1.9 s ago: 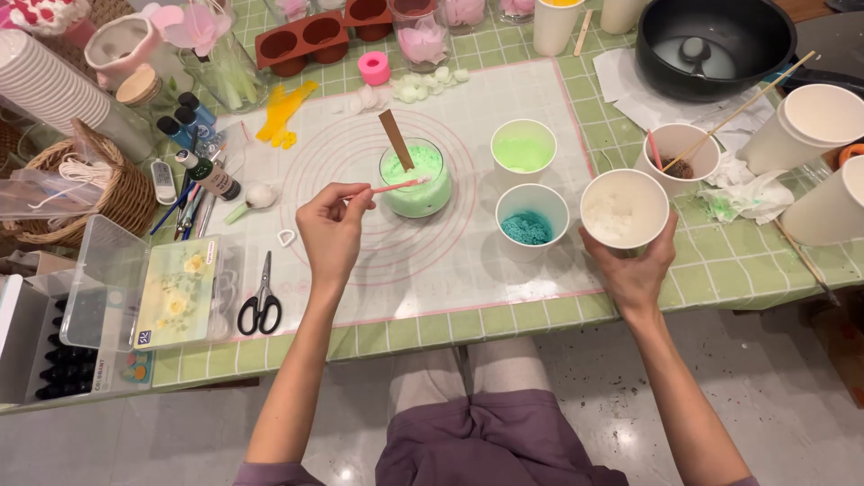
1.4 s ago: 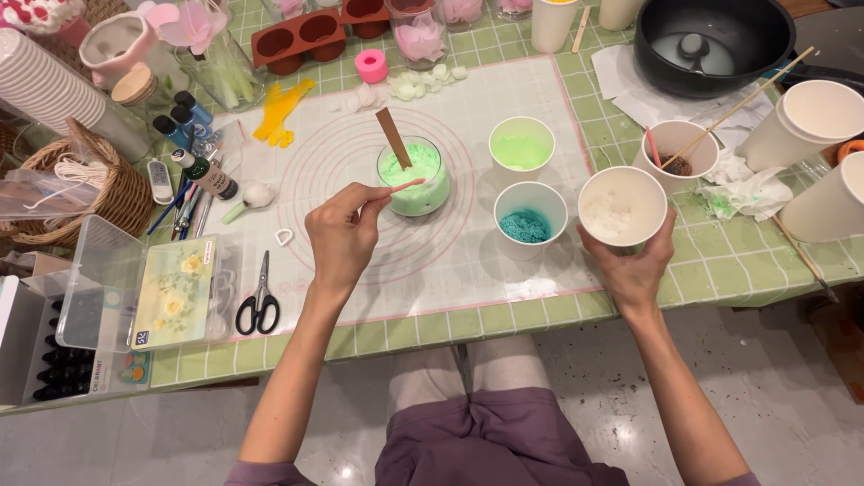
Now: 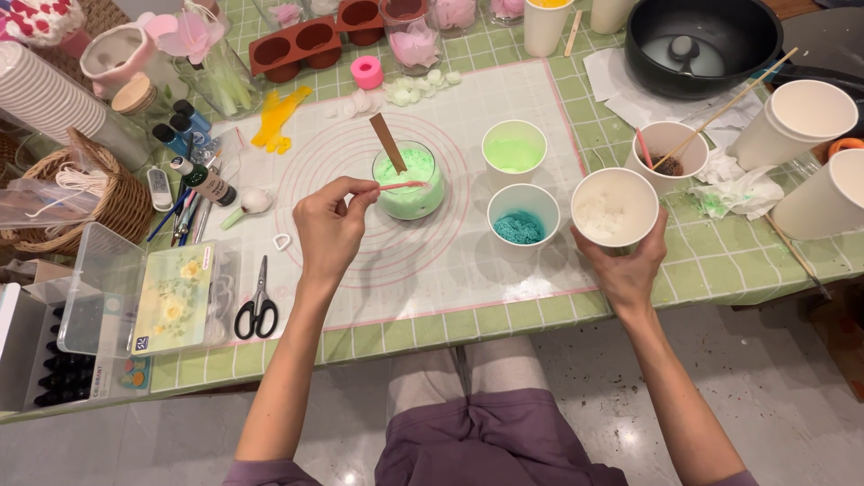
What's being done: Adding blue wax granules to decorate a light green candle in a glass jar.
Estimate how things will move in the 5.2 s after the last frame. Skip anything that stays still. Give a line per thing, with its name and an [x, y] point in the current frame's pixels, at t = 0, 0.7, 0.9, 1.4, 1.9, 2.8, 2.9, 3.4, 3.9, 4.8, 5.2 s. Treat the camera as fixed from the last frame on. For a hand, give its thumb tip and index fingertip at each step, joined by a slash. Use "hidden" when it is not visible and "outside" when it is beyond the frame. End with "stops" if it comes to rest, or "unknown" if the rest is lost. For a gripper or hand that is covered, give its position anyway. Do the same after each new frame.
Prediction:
left hand: [371, 191]/[373, 185] [367, 187]/[368, 182] [372, 184]/[373, 178] [362, 185]/[363, 179] [367, 183]/[368, 176] [352, 186]/[354, 180] [352, 188]/[354, 182] [355, 192]/[358, 188] [359, 193]/[362, 189] [361, 195]/[365, 193] [354, 190]/[357, 188]
right hand: [574, 231]/[629, 193] [574, 231]/[629, 194] [574, 233]/[630, 194] [575, 232]/[629, 195] [576, 229]/[629, 195] [574, 228]/[630, 192] [572, 231]/[630, 194] [582, 225]/[655, 182] stops

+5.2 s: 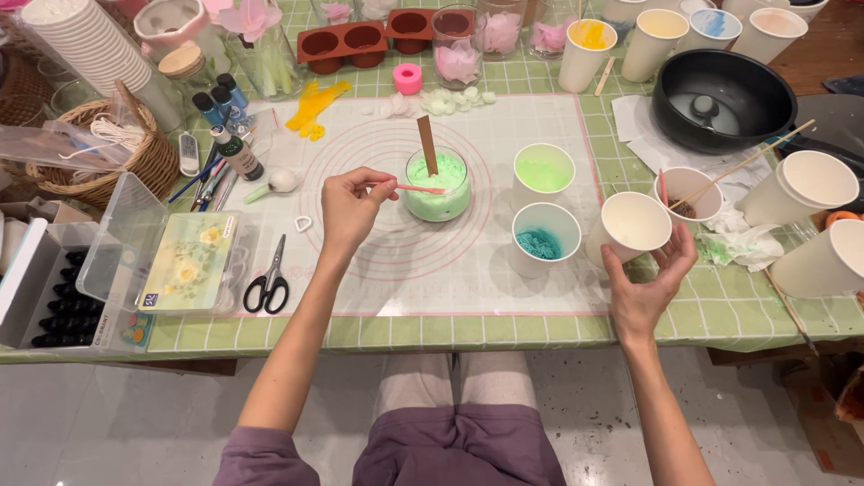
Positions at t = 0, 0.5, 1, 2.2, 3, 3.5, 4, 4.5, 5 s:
pink straw scoop: [412, 188] [413, 191] [411, 180] [574, 169] [537, 154] [446, 148] [420, 185] [421, 193] [420, 193]
left hand: [391, 183]/[393, 182] [394, 186]/[396, 185] [385, 178]/[388, 175] [543, 168]/[548, 162] [516, 160]/[520, 155] [424, 154]/[424, 148] [398, 185]/[400, 181] stops
right hand: [605, 248]/[679, 223] [604, 249]/[679, 224] [597, 250]/[675, 219] [590, 250]/[649, 219] [595, 251]/[652, 223] stops

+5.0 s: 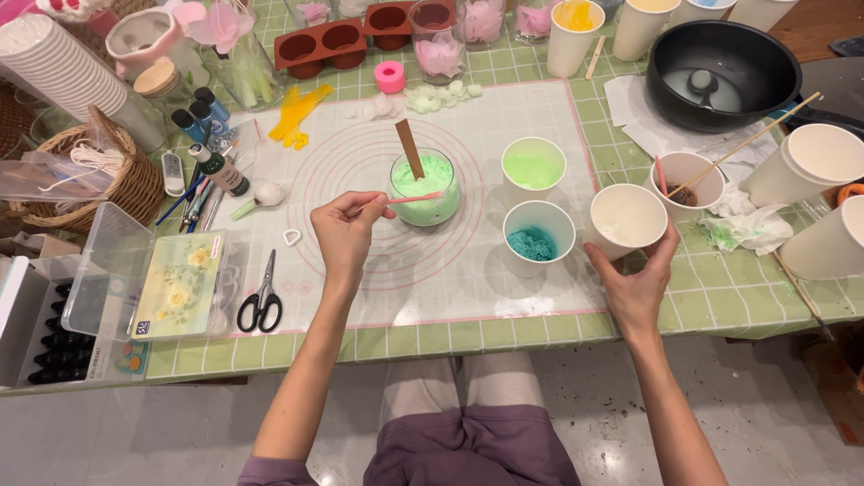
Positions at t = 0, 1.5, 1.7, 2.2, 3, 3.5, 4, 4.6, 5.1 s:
pink straw scoop: [405, 200] [404, 193] [401, 196] [400, 195] [400, 195] [497, 150] [416, 170] [403, 194] [402, 195]
left hand: [382, 198]/[384, 195] [379, 191]/[381, 189] [378, 193]/[382, 191] [380, 191]/[383, 190] [376, 191]/[381, 190] [482, 159]/[488, 153] [391, 171]/[395, 169] [374, 189]/[379, 187] [377, 186]/[382, 187]

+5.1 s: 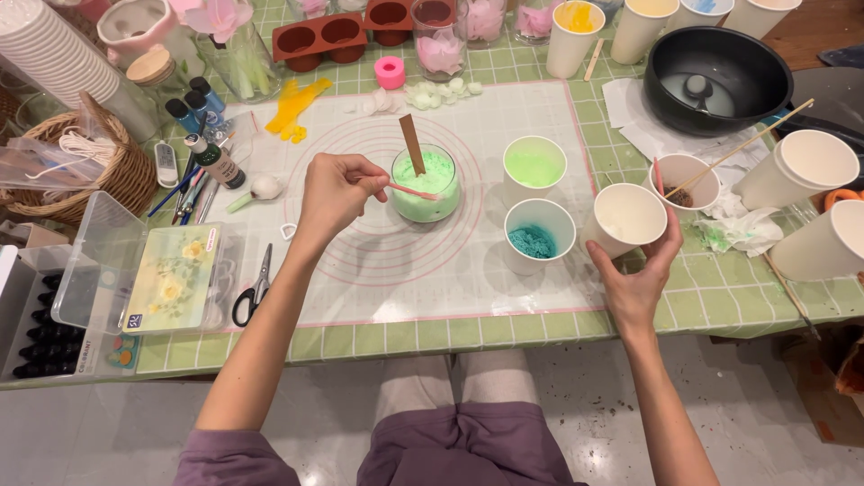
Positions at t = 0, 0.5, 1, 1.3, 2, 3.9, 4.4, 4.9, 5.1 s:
pink straw scoop: [402, 189] [407, 187] [411, 174] [470, 141] [592, 187] [630, 193] stops
white paper tissue: hidden hidden hidden hidden hidden outside [528, 296] [473, 232] [581, 201]
left hand: [380, 178]/[386, 180] [389, 178]/[392, 181] [383, 167]/[388, 169] [449, 143]/[455, 143] [580, 171]/[589, 167] outside [474, 251]/[503, 258] [438, 188]/[441, 165] [568, 183]/[565, 150]
right hand: [589, 245]/[668, 205] [588, 244]/[667, 206] [589, 244]/[668, 206] [611, 238]/[678, 213] [721, 260]/[736, 246] unknown

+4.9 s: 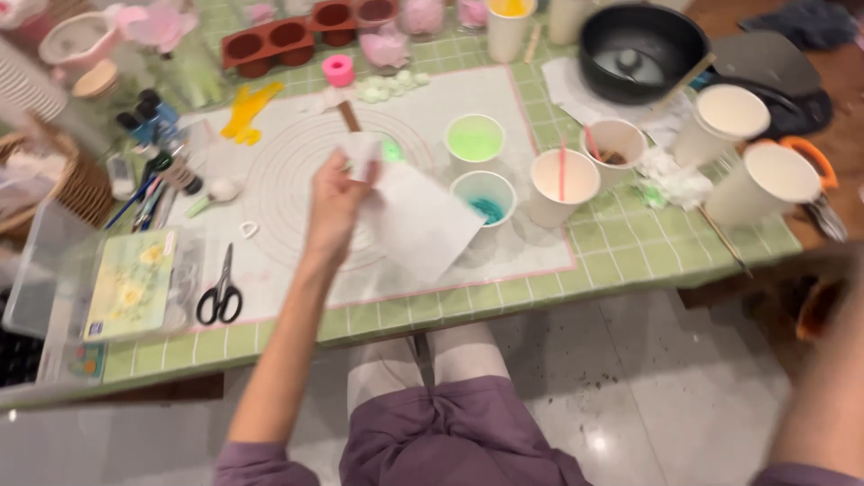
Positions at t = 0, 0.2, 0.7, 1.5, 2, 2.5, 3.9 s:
white paper tissue: [412, 213] [502, 173] [366, 151] [379, 160] [385, 164] [373, 172] [366, 176]
left hand: [374, 174]/[375, 152] [488, 157]/[483, 129] [312, 141]/[339, 154] [353, 131]/[359, 122] [382, 148]/[389, 144] [383, 158]/[388, 149] [373, 165]/[378, 159]
right hand: [834, 154]/[798, 136] [647, 204]/[637, 163] [412, 155]/[411, 148] [395, 202]/[410, 170] [392, 209]/[406, 174] stops

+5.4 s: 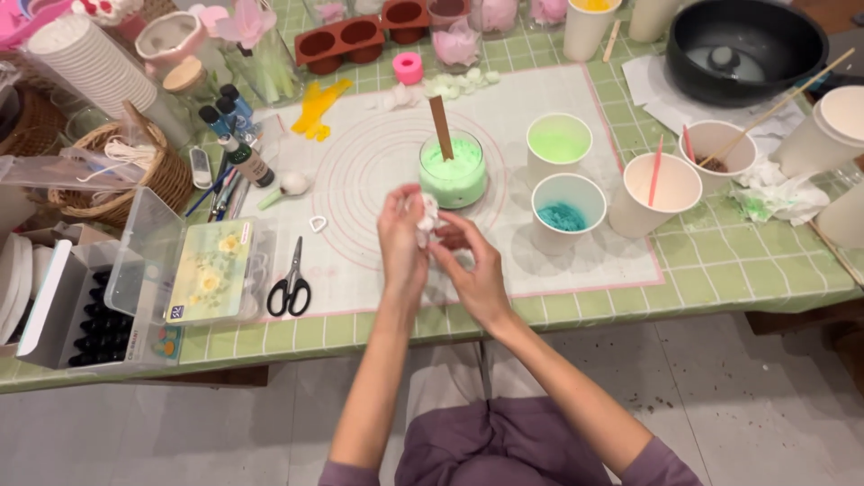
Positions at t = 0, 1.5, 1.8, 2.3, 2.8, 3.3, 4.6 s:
pink straw scoop: [655, 171] [655, 171] [655, 171] [655, 171] [655, 171] [655, 171] [668, 136]
white paper tissue: [428, 220] [459, 156] [461, 164] [464, 155] [469, 218] [595, 264] [738, 221]
left hand: [415, 196]/[417, 185] [452, 164]/[461, 154] [453, 173]/[461, 163] [460, 159]/[466, 151] [468, 217]/[461, 210] [516, 206]/[518, 199] [648, 106]/[639, 111]
right hand: [436, 246]/[441, 216] [475, 215]/[484, 181] [476, 216]/[488, 181] [481, 230]/[480, 206] [473, 237]/[464, 210] [607, 274]/[601, 256] [541, 247]/[575, 205]

